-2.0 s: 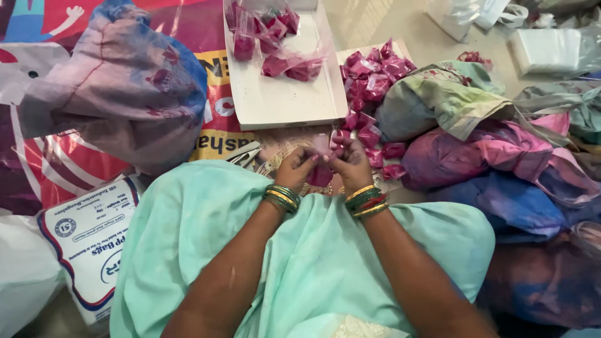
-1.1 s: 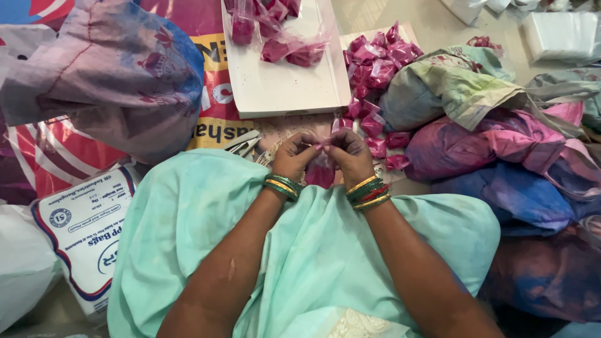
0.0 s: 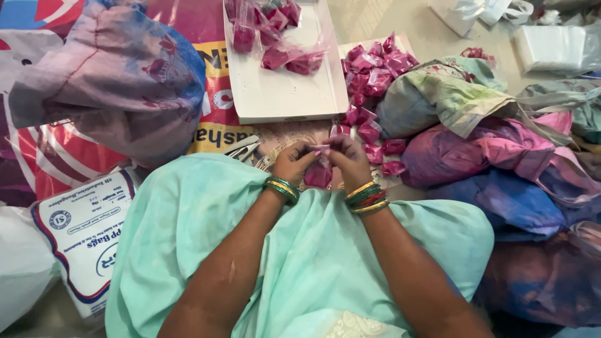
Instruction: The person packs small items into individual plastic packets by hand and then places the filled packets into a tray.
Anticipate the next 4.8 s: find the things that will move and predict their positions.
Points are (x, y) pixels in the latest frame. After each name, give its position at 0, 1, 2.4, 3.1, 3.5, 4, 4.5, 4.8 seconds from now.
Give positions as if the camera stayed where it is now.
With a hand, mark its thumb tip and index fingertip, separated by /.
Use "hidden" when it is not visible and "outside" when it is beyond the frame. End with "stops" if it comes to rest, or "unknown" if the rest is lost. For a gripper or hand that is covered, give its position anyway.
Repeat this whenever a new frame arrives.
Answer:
small plastic packet of magenta powder: (317, 172) (318, 167) (317, 165) (318, 165) (316, 164) (321, 164) (288, 133) (281, 133)
small metal stapler: (242, 148) (242, 148) (242, 148) (242, 148) (242, 148) (242, 148) (242, 148) (273, 145)
left hand: (317, 154)/(318, 149) (316, 152)/(316, 153) (315, 155)/(316, 153) (315, 155)/(313, 154) (310, 149)/(311, 152) (317, 151)/(315, 151) (279, 121)/(277, 119) (271, 125)/(270, 122)
right hand: (328, 151)/(327, 142) (330, 155)/(326, 152) (327, 157)/(328, 155) (324, 154)/(324, 152) (326, 152)/(325, 150) (326, 152)/(328, 153) (291, 149)/(288, 140) (269, 139)/(261, 138)

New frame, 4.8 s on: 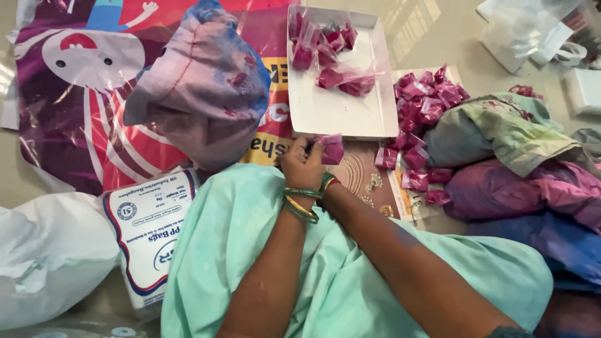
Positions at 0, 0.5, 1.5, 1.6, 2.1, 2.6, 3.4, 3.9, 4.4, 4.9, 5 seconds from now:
small plastic packet of magenta powder: (331, 150) (343, 153) (369, 173) (369, 174) (370, 176) (368, 179) (354, 183) (352, 177) (347, 179) (343, 178) (342, 177)
small metal stapler: (319, 160) (381, 162) (382, 172) (382, 173) (381, 176) (380, 179) (373, 184) (370, 181) (383, 163) (380, 178) (379, 179)
left hand: (322, 141)/(321, 138) (334, 142)/(332, 138) (362, 175)/(366, 168) (362, 176)/(366, 169) (363, 179)/(368, 173) (360, 182)/(365, 175) (355, 191)/(356, 177) (351, 185)/(353, 165) (345, 180)/(342, 171) (339, 167)/(339, 170) (336, 165)/(335, 170)
right hand: (307, 152)/(297, 150) (378, 172)/(378, 151) (380, 185)/(382, 164) (380, 185)/(381, 165) (380, 186)/(380, 171) (380, 192)/(380, 174) (373, 191)/(373, 179) (371, 187)/(371, 180) (374, 174)/(383, 160) (371, 190)/(384, 179) (371, 191)/(384, 180)

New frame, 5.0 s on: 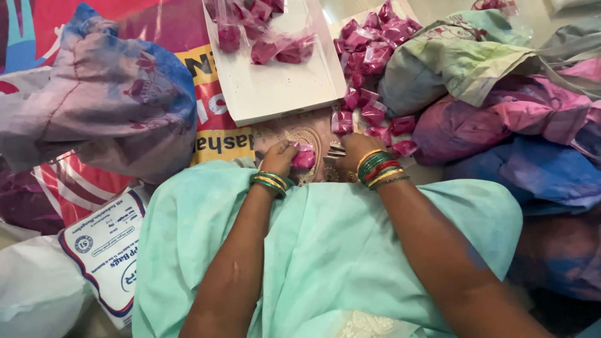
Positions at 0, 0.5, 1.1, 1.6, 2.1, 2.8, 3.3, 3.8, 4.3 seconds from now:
small plastic packet of magenta powder: (303, 157) (304, 154) (313, 162) (397, 132) stops
small metal stapler: (337, 150) (326, 169) stops
small plastic packet of magenta powder: (263, 52) (263, 52) (263, 52) (263, 52) (258, 52) (315, 151) (313, 132) (305, 146) (306, 147)
left hand: (298, 146)/(299, 151) (295, 139)/(297, 147) (313, 149)/(310, 147) (293, 129)/(283, 124) (303, 129)/(297, 127) (320, 153)/(321, 125) (302, 142)/(305, 136) (296, 141)/(299, 139) (295, 146)/(300, 141)
right hand: (333, 165)/(347, 150) (332, 172)/(335, 161) (320, 154)/(324, 149) (434, 78)/(437, 70) (284, 67)/(292, 42) (340, 142)/(337, 137) (332, 143)/(332, 139) (327, 145)/(327, 145) (326, 141)/(326, 140)

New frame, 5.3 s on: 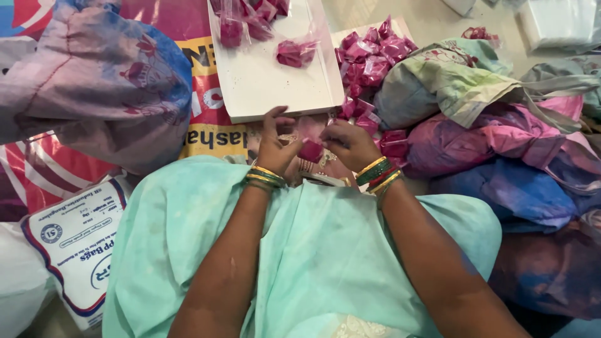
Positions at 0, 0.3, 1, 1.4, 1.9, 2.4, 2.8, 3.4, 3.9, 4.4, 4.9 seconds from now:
small plastic packet of magenta powder: (311, 149) (309, 144) (309, 135) (311, 132) (314, 137) (318, 144) (319, 143) (321, 137) (318, 139) (312, 147) (315, 153)
left hand: (306, 141)/(284, 107) (317, 164)/(306, 124) (322, 142)/(296, 108) (321, 141)/(290, 102) (326, 148)/(303, 110) (329, 159)/(315, 127) (325, 156)/(320, 133) (319, 141)/(316, 128) (308, 137)/(309, 131) (310, 135)/(311, 136) (311, 136)/(316, 129)
right hand: (325, 145)/(324, 139) (333, 141)/(330, 134) (323, 140)/(323, 128) (324, 142)/(321, 126) (352, 130)/(344, 106) (345, 140)/(344, 132) (349, 129)/(345, 127) (331, 140)/(337, 131) (324, 140)/(326, 134) (319, 142)/(319, 139) (319, 142)/(314, 134)

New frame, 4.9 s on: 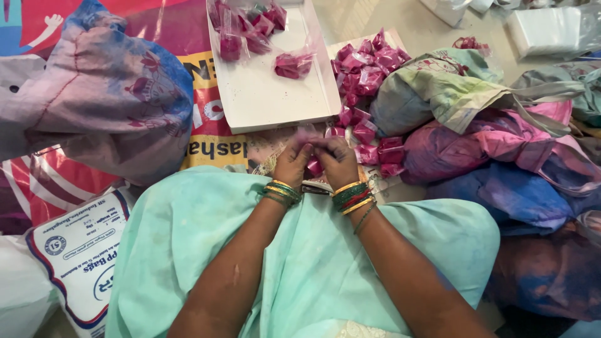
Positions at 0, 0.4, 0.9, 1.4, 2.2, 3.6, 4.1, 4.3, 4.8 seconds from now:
left hand: (309, 145)/(314, 138) (309, 146)/(313, 139) (307, 145)/(311, 146) (310, 149)/(319, 148) (306, 150)/(308, 146) (308, 153)/(313, 152) (306, 149)/(307, 148) stops
right hand: (317, 150)/(312, 142) (315, 148)/(313, 142) (316, 147)/(320, 148) (321, 147)/(324, 146) (314, 149)/(320, 138) (319, 150)/(319, 144) (316, 153)/(315, 154) (317, 159)/(311, 152) (316, 152)/(318, 147)

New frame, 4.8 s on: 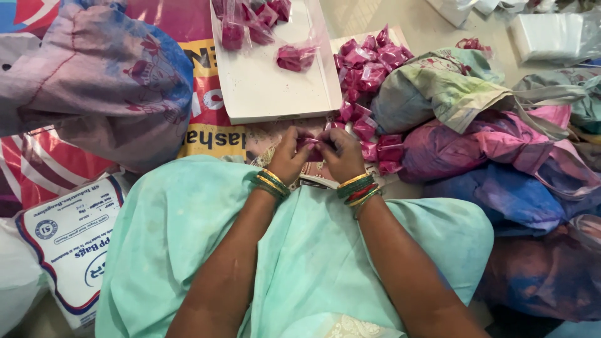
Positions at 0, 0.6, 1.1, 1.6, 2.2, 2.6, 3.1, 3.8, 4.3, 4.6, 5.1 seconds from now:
small metal stapler: (316, 182) (316, 182) (316, 182) (309, 185) (342, 132) (336, 133) (336, 138) (334, 143) (333, 146) (326, 148) (317, 155)
small plastic packet of magenta powder: (313, 150) (312, 157) (303, 152) (297, 146) (306, 146) (312, 143) (318, 148) (316, 151) (312, 153) (311, 154) (306, 158)
left hand: (309, 146)/(308, 136) (309, 147)/(309, 144) (299, 141)/(299, 141) (288, 135)/(287, 137) (301, 137)/(296, 133) (304, 142)/(307, 133) (311, 148)/(314, 141) (310, 153)/(314, 145) (317, 161)/(317, 138) (312, 159)/(313, 142) (302, 159)/(307, 144)
right hand: (318, 145)/(320, 140) (315, 146)/(315, 143) (328, 139)/(322, 144) (306, 185)/(311, 170) (354, 129)/(341, 119) (332, 152)/(333, 121) (334, 154)/(334, 131) (335, 155)/(331, 137) (332, 155)/(329, 142) (327, 159)/(324, 146) (318, 160)/(317, 149)

